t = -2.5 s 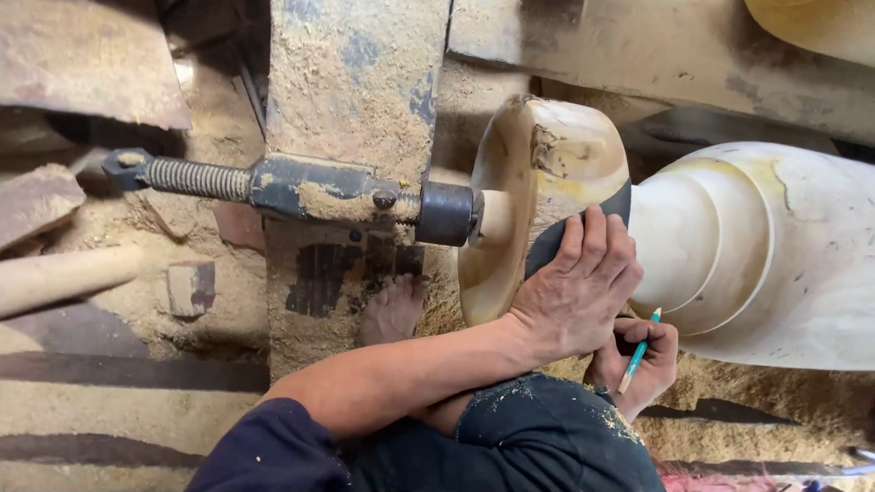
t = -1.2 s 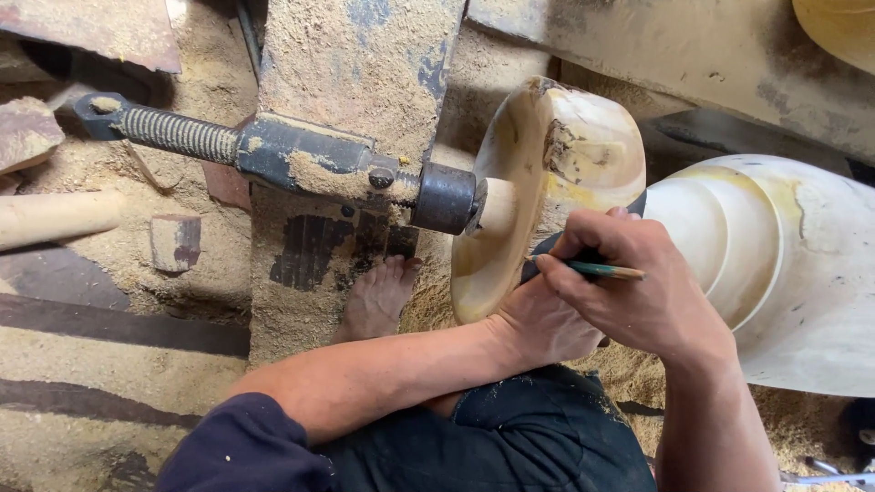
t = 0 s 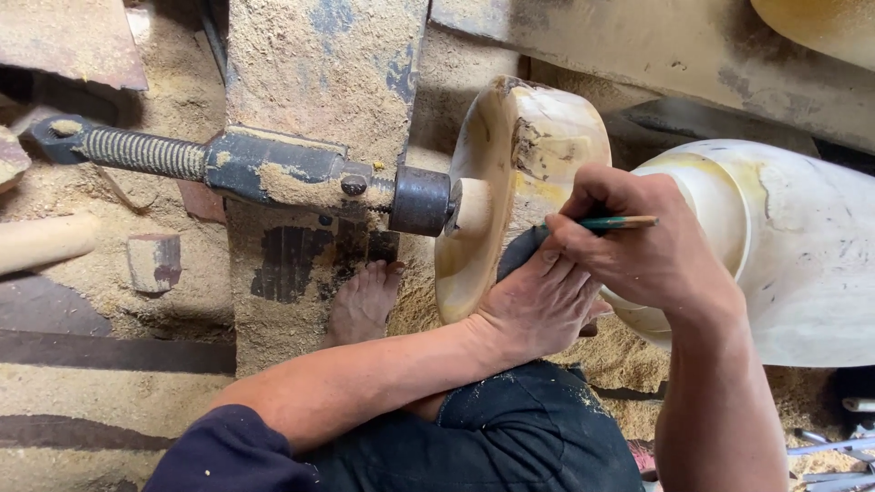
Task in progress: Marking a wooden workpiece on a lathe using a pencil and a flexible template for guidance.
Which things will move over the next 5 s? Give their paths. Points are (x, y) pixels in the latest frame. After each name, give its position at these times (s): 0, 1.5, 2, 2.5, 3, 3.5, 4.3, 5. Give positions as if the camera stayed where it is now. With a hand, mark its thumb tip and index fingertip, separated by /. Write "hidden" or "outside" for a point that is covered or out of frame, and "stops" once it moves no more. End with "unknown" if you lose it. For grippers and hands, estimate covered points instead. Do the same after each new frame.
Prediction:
teal pencil: (604, 223) (665, 192) (672, 180) (585, 225) (593, 260) (600, 289) (538, 339) (587, 350)
curved sandpaper template: (530, 246) (550, 241) (551, 238) (521, 252) (562, 219) (518, 290) (416, 235) (517, 272)
turned wooden vase workpiece: (704, 225) (704, 225) (704, 225) (704, 225) (704, 225) (739, 209) (694, 248) (697, 259)
left hand: (611, 308)/(608, 247) (610, 300)/(615, 234) (611, 301)/(616, 234) (600, 306)/(605, 262) (587, 306)/(614, 242) (506, 285)/(537, 227) (394, 217)/(404, 178) (503, 267)/(498, 230)
right hand: (558, 225)/(582, 234) (627, 192)/(643, 205) (639, 179)/(657, 195) (547, 228)/(564, 236) (795, 213)/(748, 194) (609, 299)/(607, 259) (524, 336)/(553, 315) (576, 340)/(586, 315)

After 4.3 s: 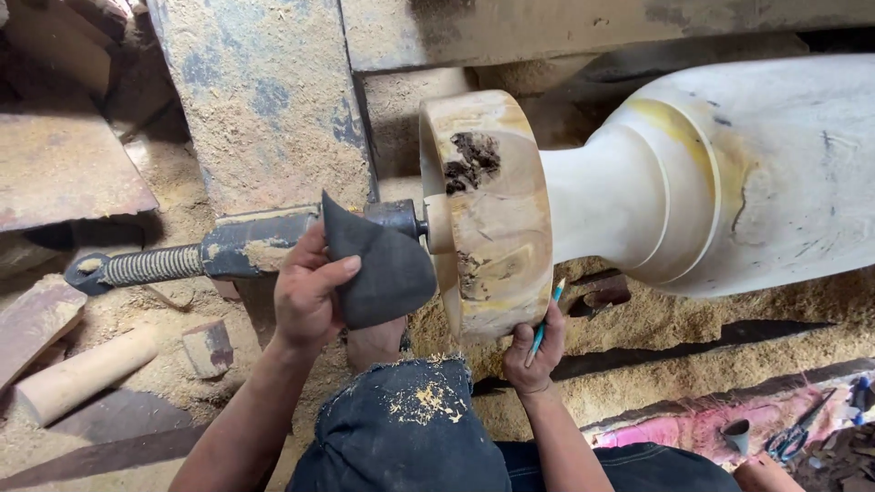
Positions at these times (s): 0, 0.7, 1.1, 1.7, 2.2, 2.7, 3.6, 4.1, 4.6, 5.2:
teal pencil: (543, 325) (576, 325) (577, 309) (585, 301) (589, 298) (590, 299) (587, 296) (582, 293) (592, 297) (569, 230)
curved sandpaper template: (379, 268) (480, 274) (499, 266) (501, 264) (500, 260) (504, 261) (503, 258) (502, 257) (505, 264) (497, 265)
left hand: (353, 259)/(352, 222) (463, 272)/(446, 241) (476, 264)/(452, 262) (475, 312)/(454, 283) (473, 312)/(461, 303) (471, 314)/(459, 271) (490, 311)/(502, 272) (494, 316)/(497, 275) (506, 312)/(503, 274) (503, 320)/(498, 283)
right hand: (528, 326)/(551, 298) (561, 318)/(565, 292) (546, 287)/(560, 282) (549, 282)/(557, 281) (552, 279)/(564, 278) (552, 282)/(563, 280) (546, 282)/(565, 265) (548, 290)/(564, 269) (574, 290)/(566, 268) (522, 225)/(528, 217)

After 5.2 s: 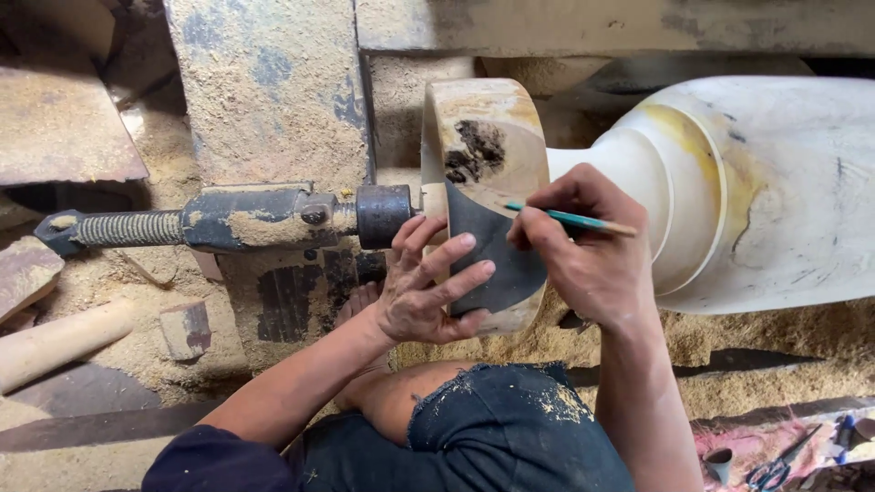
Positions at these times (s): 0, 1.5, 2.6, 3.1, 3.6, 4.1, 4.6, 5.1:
teal pencil: (571, 219) (671, 292) (536, 317) (562, 339) (631, 349) (549, 350) (577, 351) (551, 313)
curved sandpaper template: (492, 251) (485, 256) (287, 48) (327, 53) stops
left hand: (493, 312)/(492, 272) (482, 307)/(469, 262) (391, 77)/(348, 91) (479, 38)/(498, 80) (491, 119)/(513, 111) (488, 115)/(499, 96) (484, 126)/(496, 96) (450, 142)/(485, 123)
right hand: (522, 209)/(529, 201) (625, 268)/(627, 251) (502, 286)/(513, 291) (530, 296)/(538, 309) (589, 316)/(603, 311) (521, 318)/(531, 324) (555, 310)/(559, 320) (518, 282)/(530, 283)

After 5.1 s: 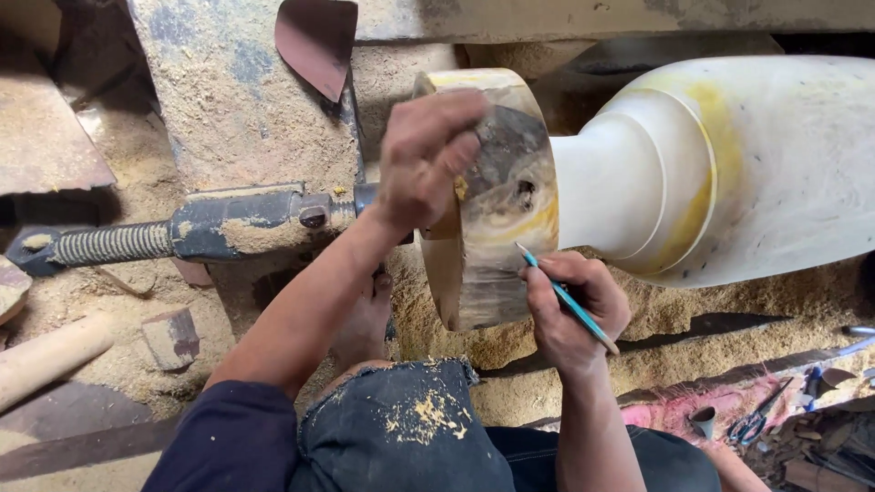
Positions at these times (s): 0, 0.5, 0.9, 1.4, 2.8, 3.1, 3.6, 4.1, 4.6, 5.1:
teal pencil: (567, 299) (581, 308) (596, 281) (564, 307) (556, 323) (576, 288) (560, 295) (615, 297) (561, 297) (596, 321)
left hand: (465, 138)/(495, 115) (464, 74)/(481, 78) (479, 129)/(493, 104) (478, 109)/(488, 81) (478, 112)/(485, 85) (483, 152)/(496, 109) (479, 114)/(489, 90) (476, 143)/(491, 106) (465, 120)/(486, 77) (487, 122)/(499, 101)
right hand: (533, 271)/(545, 271) (542, 276)/(551, 280) (562, 250)/(572, 253) (534, 274)/(542, 282) (528, 293)/(528, 308) (544, 258)/(556, 265) (525, 263)/(539, 275) (584, 261)/(604, 251) (521, 270)/(531, 268) (556, 281)/(563, 296)

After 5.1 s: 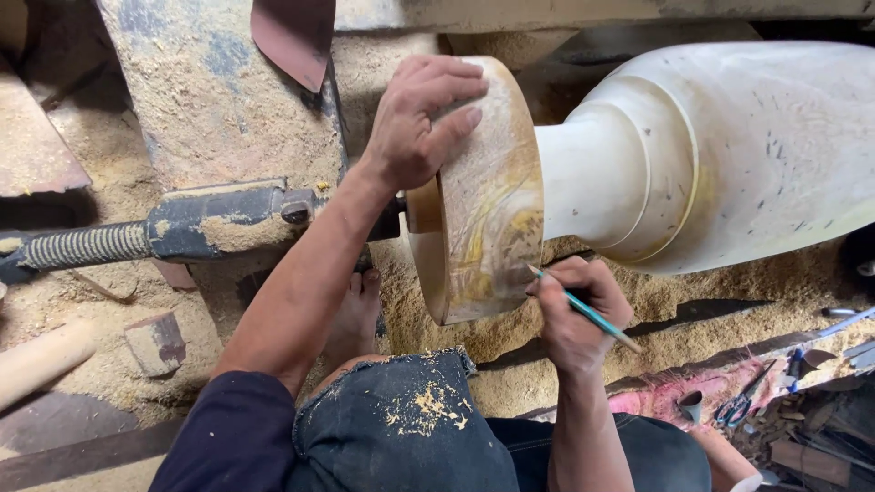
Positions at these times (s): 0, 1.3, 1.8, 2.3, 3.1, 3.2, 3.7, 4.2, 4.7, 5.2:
teal pencil: (585, 309) (579, 299) (557, 300) (578, 332) (640, 359) (638, 355) (622, 348) (619, 352) (616, 354) (623, 362)
turned wooden vase workpiece: (647, 171) (647, 172) (642, 164) (647, 171) (664, 175) (666, 175) (661, 172) (662, 176) (663, 177) (668, 182)
left hand: (473, 110)/(484, 88) (464, 163)/(482, 123) (456, 75)/(463, 48) (457, 116)/(472, 84) (467, 148)/(469, 95) (470, 148)/(471, 98) (463, 153)/(468, 107) (461, 186)/(479, 151) (463, 192)/(481, 160) (462, 165)/(480, 132)
right hand: (545, 270)/(553, 285) (544, 261)/(558, 274) (525, 267)/(543, 281) (540, 300)/(550, 307) (609, 328)/(624, 326) (608, 324)/(623, 322) (594, 318)/(609, 314) (589, 322)/(604, 319) (588, 324)/(604, 322) (592, 330)/(610, 327)

